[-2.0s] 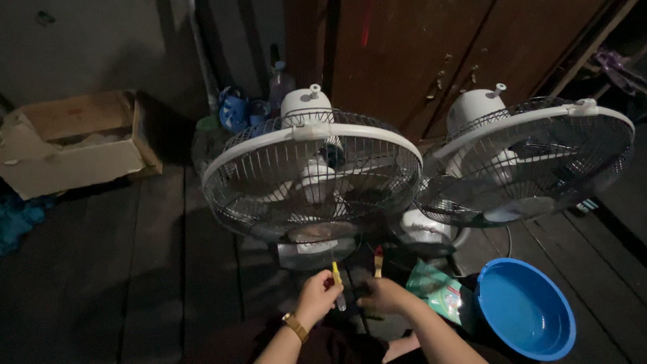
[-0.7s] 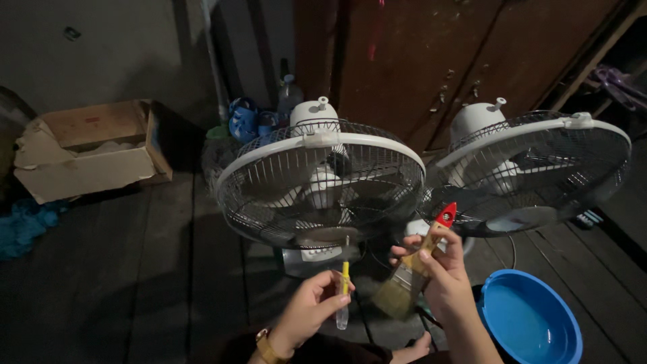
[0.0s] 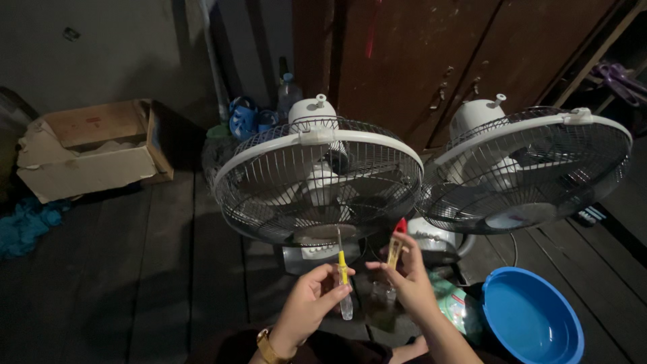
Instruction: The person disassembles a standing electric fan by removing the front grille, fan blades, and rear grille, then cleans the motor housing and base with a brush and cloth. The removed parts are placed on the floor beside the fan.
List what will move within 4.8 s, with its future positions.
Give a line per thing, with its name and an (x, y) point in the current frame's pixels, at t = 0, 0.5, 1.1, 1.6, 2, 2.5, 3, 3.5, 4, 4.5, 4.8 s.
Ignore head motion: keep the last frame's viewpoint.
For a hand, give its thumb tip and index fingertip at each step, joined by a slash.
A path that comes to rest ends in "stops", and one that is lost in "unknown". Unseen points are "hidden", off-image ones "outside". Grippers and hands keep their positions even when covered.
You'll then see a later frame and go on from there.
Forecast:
yellow and clear screwdriver: (344, 276) (346, 276) (360, 270) (402, 175) (382, 137) (374, 139) (377, 133) (373, 140) (374, 137) (372, 139) (371, 141)
paintbrush with red-tipped wooden handle: (388, 275) (382, 301) (377, 315) stops
left hand: (348, 288)/(354, 275) (350, 290)/(356, 273) (364, 283)/(359, 262) (325, 162)/(324, 132) (319, 146)/(311, 127) (316, 147)/(311, 133) (319, 149)/(313, 137) (319, 146)/(311, 138) (319, 147)/(311, 139) (308, 147)/(310, 123) (311, 147)/(311, 124)
right hand: (385, 265)/(396, 238) (385, 284)/(390, 272) (368, 285)/(359, 266) (411, 192)/(400, 172) (389, 146)/(386, 130) (384, 146)/(379, 128) (381, 137)/(379, 129) (376, 145)/(375, 136) (382, 144)/(373, 128) (385, 145)/(365, 124) (379, 154)/(360, 126)

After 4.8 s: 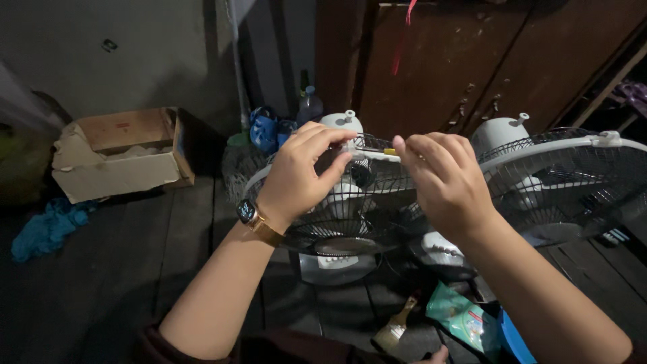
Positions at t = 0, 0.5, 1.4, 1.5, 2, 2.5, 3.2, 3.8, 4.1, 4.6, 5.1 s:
yellow and clear screwdriver: (405, 153) (408, 154) (403, 151) (402, 152) (407, 153) (416, 156) (416, 150) (420, 147) (421, 149) (420, 142) (417, 141)
left hand: (350, 156)/(351, 136) (336, 155)/(333, 147) (332, 149)/(329, 148) (334, 149)/(331, 148) (335, 151)/(333, 148) (336, 150)/(334, 148) (337, 150)/(335, 147) (341, 156)/(340, 152) (339, 147)/(336, 143) (340, 151)/(339, 148) (342, 156)/(341, 150)
right hand: (412, 165)/(396, 139) (420, 162)/(398, 137) (402, 159)/(392, 142) (398, 157)/(396, 147) (387, 163)/(383, 155) (382, 157)/(376, 153) (383, 156)/(378, 151) (387, 152)/(373, 147) (381, 152)/(372, 138) (386, 154)/(376, 141) (396, 153)/(382, 141)

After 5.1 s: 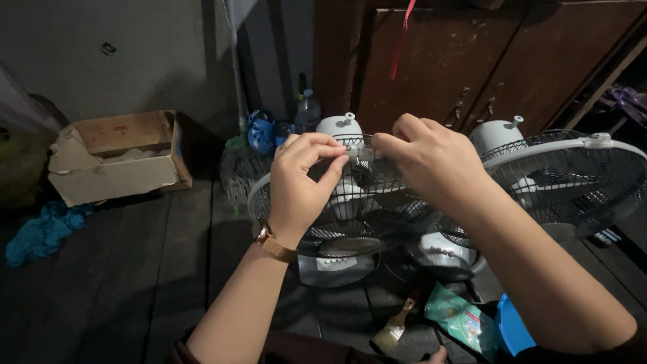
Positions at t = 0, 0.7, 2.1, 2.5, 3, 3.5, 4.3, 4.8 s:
yellow and clear screwdriver: (417, 145) (419, 153) (415, 152) (414, 156) (414, 157) (414, 157) (415, 157) (422, 158)
right hand: (396, 157)/(382, 145) (426, 164)/(406, 135) (423, 153)/(424, 156) (412, 168)/(423, 155) (408, 170)/(412, 138) (404, 165)/(404, 144) (392, 162)/(391, 148) (386, 160)/(382, 145)

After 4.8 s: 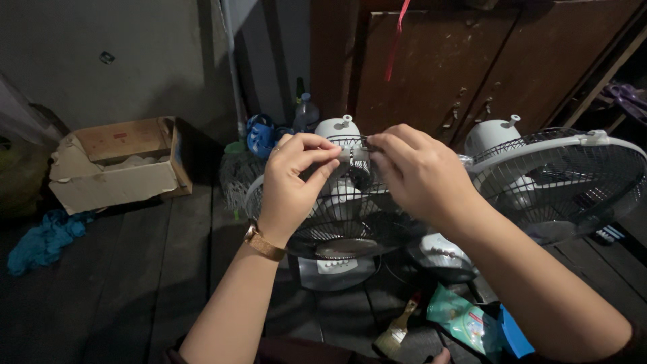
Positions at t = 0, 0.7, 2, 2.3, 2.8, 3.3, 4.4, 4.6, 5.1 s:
yellow and clear screwdriver: (414, 156) (424, 155) (420, 144) (420, 143) (442, 158) (434, 161) (431, 151) (438, 150) (438, 148)
left hand: (337, 164)/(339, 151) (339, 158)/(338, 147) (339, 159)/(340, 149) (338, 160)/(339, 150) (339, 158)/(338, 146) (338, 155)/(337, 143) (246, 293)/(240, 276) (242, 289)/(236, 272) (231, 297)/(223, 280)
right hand: (379, 158)/(375, 144) (381, 153)/(379, 148) (379, 149)/(375, 149) (386, 153)/(367, 145) (407, 152)/(400, 142) (415, 162)/(403, 139) (413, 150)/(406, 136) (419, 150)/(412, 136) (429, 157)/(422, 122)

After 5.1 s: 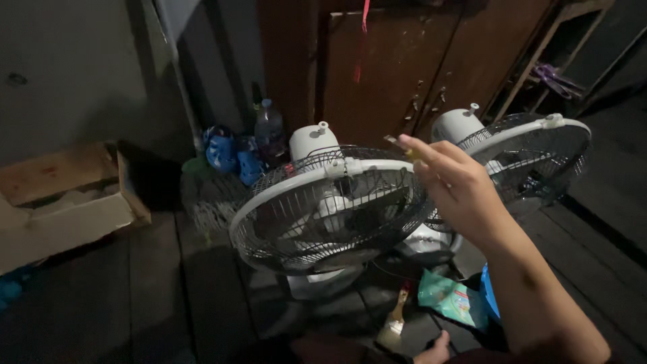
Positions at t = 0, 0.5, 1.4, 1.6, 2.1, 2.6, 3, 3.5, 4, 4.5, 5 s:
yellow and clear screwdriver: (423, 159) (399, 175) (399, 178) (398, 173) (397, 171) (403, 175) (417, 174) (420, 167) (409, 178) (403, 179) (402, 175)
front fan grille with white rim: (332, 219) (332, 219) (332, 219) (332, 219) (332, 219) (332, 219) (332, 219) (332, 219) (332, 219) (350, 236) (345, 236)
left hand: (229, 344)/(216, 328) (291, 229)/(285, 210) (335, 183)/(329, 174) (333, 185)/(327, 175) (328, 187)/(323, 177) (333, 186)/(330, 176) (338, 187)/(336, 179) (339, 190)/(339, 181) (337, 189)/(339, 178) (224, 289)/(212, 278) (265, 263)/(305, 241)
right hand: (415, 168)/(403, 136) (399, 184)/(396, 167) (399, 188)/(394, 175) (397, 185)/(394, 170) (406, 176)/(397, 168) (393, 183)/(391, 174) (378, 186)/(377, 173) (388, 183)/(384, 174) (357, 197)/(349, 164) (341, 221)/(350, 174) (350, 241)/(348, 177)

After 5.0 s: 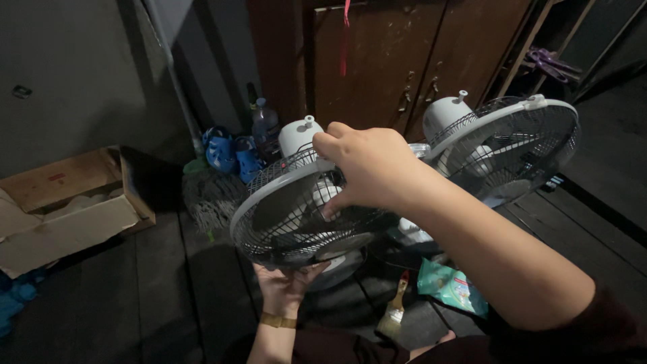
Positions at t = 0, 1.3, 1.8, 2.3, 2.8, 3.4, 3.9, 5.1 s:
yellow and clear screwdriver: (382, 152) (384, 184) (405, 263) hidden hidden (381, 274) (436, 263) (397, 263)
front fan grille with white rim: (330, 215) (332, 223) (338, 265) (302, 319) (191, 303) (212, 302) (221, 297) (221, 297)
left hand: (253, 244)/(293, 222) (255, 248)/(289, 231) (251, 268)/(274, 251) (218, 334)/(221, 311) outside (204, 348)/outside (253, 282)/(200, 278) (284, 242)/(260, 232)
right hand: (330, 218)/(329, 154) (333, 221)/(347, 185) (368, 289)/(374, 268) outside (303, 319)/(303, 308) (358, 268)/(361, 261) (436, 240)/(436, 237) (388, 250)/(392, 254)

